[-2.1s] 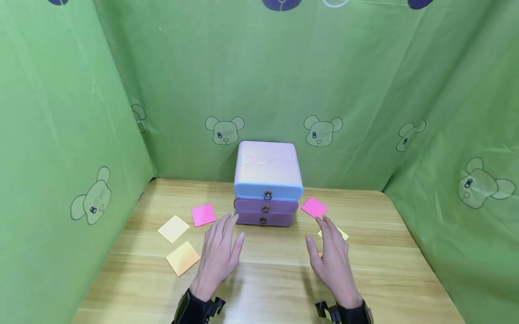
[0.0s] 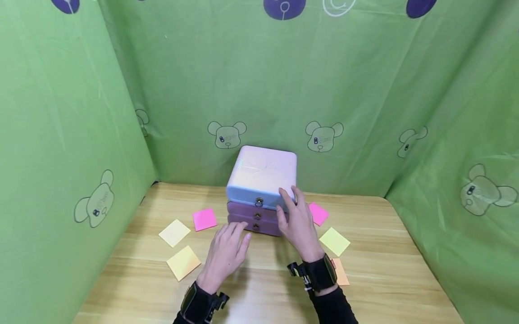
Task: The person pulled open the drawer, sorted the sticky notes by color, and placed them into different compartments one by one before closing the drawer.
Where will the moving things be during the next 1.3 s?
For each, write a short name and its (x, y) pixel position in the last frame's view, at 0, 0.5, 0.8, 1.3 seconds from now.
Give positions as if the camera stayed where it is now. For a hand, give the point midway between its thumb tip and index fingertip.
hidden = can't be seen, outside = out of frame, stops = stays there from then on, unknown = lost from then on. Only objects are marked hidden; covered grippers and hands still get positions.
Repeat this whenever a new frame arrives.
left hand: (262, 228) (267, 205) (267, 180) (268, 157)

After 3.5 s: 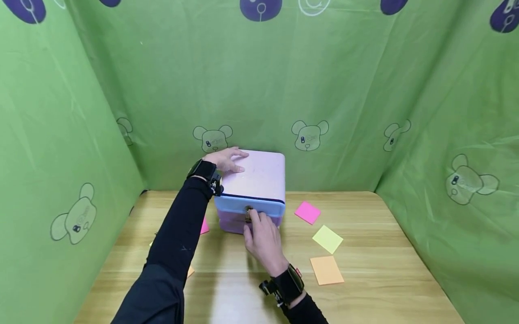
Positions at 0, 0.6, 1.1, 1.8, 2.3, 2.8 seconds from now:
blue plastic drawer: (250, 205) (249, 210) (247, 216) (244, 222) stops
right hand: (260, 220) (258, 230) (256, 241) (250, 255) (252, 253) (265, 251)

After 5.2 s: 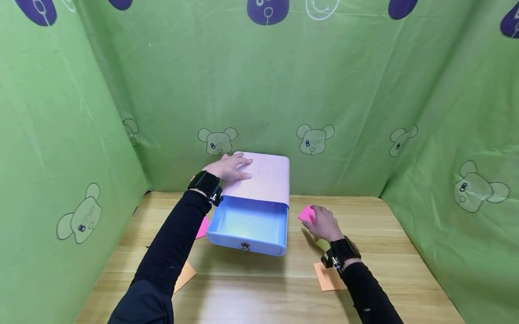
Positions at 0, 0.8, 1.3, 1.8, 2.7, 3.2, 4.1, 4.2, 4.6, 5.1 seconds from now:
right hand: (319, 213) (326, 221) (325, 218) (325, 218) (327, 220) (328, 222) (328, 218) (329, 218) (329, 215) (331, 209)

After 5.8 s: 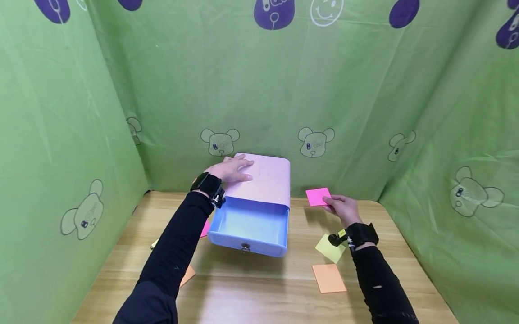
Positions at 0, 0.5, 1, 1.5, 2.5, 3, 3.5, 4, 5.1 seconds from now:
pink sticky note pad: (318, 197) (320, 185) (314, 176) (299, 175) (264, 199) (256, 213) (253, 223) (251, 227) (248, 229)
right hand: (336, 197) (338, 186) (334, 177) (320, 175) (286, 195) (276, 209) (270, 218) (270, 222) (293, 205)

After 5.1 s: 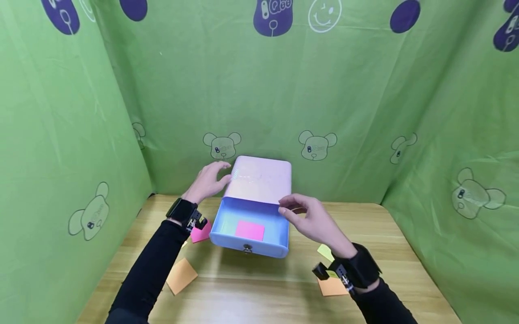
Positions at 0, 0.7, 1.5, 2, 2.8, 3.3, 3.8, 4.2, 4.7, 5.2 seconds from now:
pink sticky note pad: (200, 232) (200, 232) (209, 228) (208, 228) (204, 235) (204, 236) (203, 238) (205, 241) (203, 245) (204, 246)
left hand: (244, 171) (231, 206) (226, 230) (224, 232) (223, 231) (221, 233) (221, 230) stops
right hand: (292, 207) (313, 226) (315, 249) (317, 257) (322, 264) (326, 267) stops

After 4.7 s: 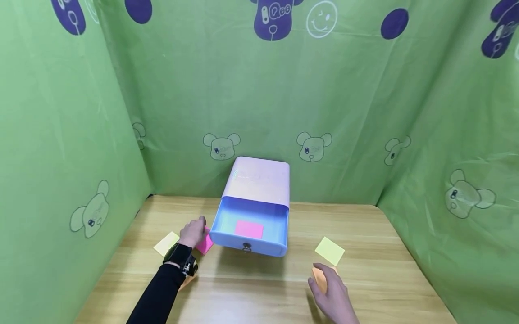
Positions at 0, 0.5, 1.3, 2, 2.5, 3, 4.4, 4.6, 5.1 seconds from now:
pink sticky note pad: (204, 242) (205, 243) (196, 234) (191, 224) (192, 216) (191, 212) (213, 199) (219, 202) (234, 207)
left hand: (220, 228) (219, 227) (204, 220) (198, 211) (197, 204) (196, 201) (216, 190) (223, 191) (239, 195)

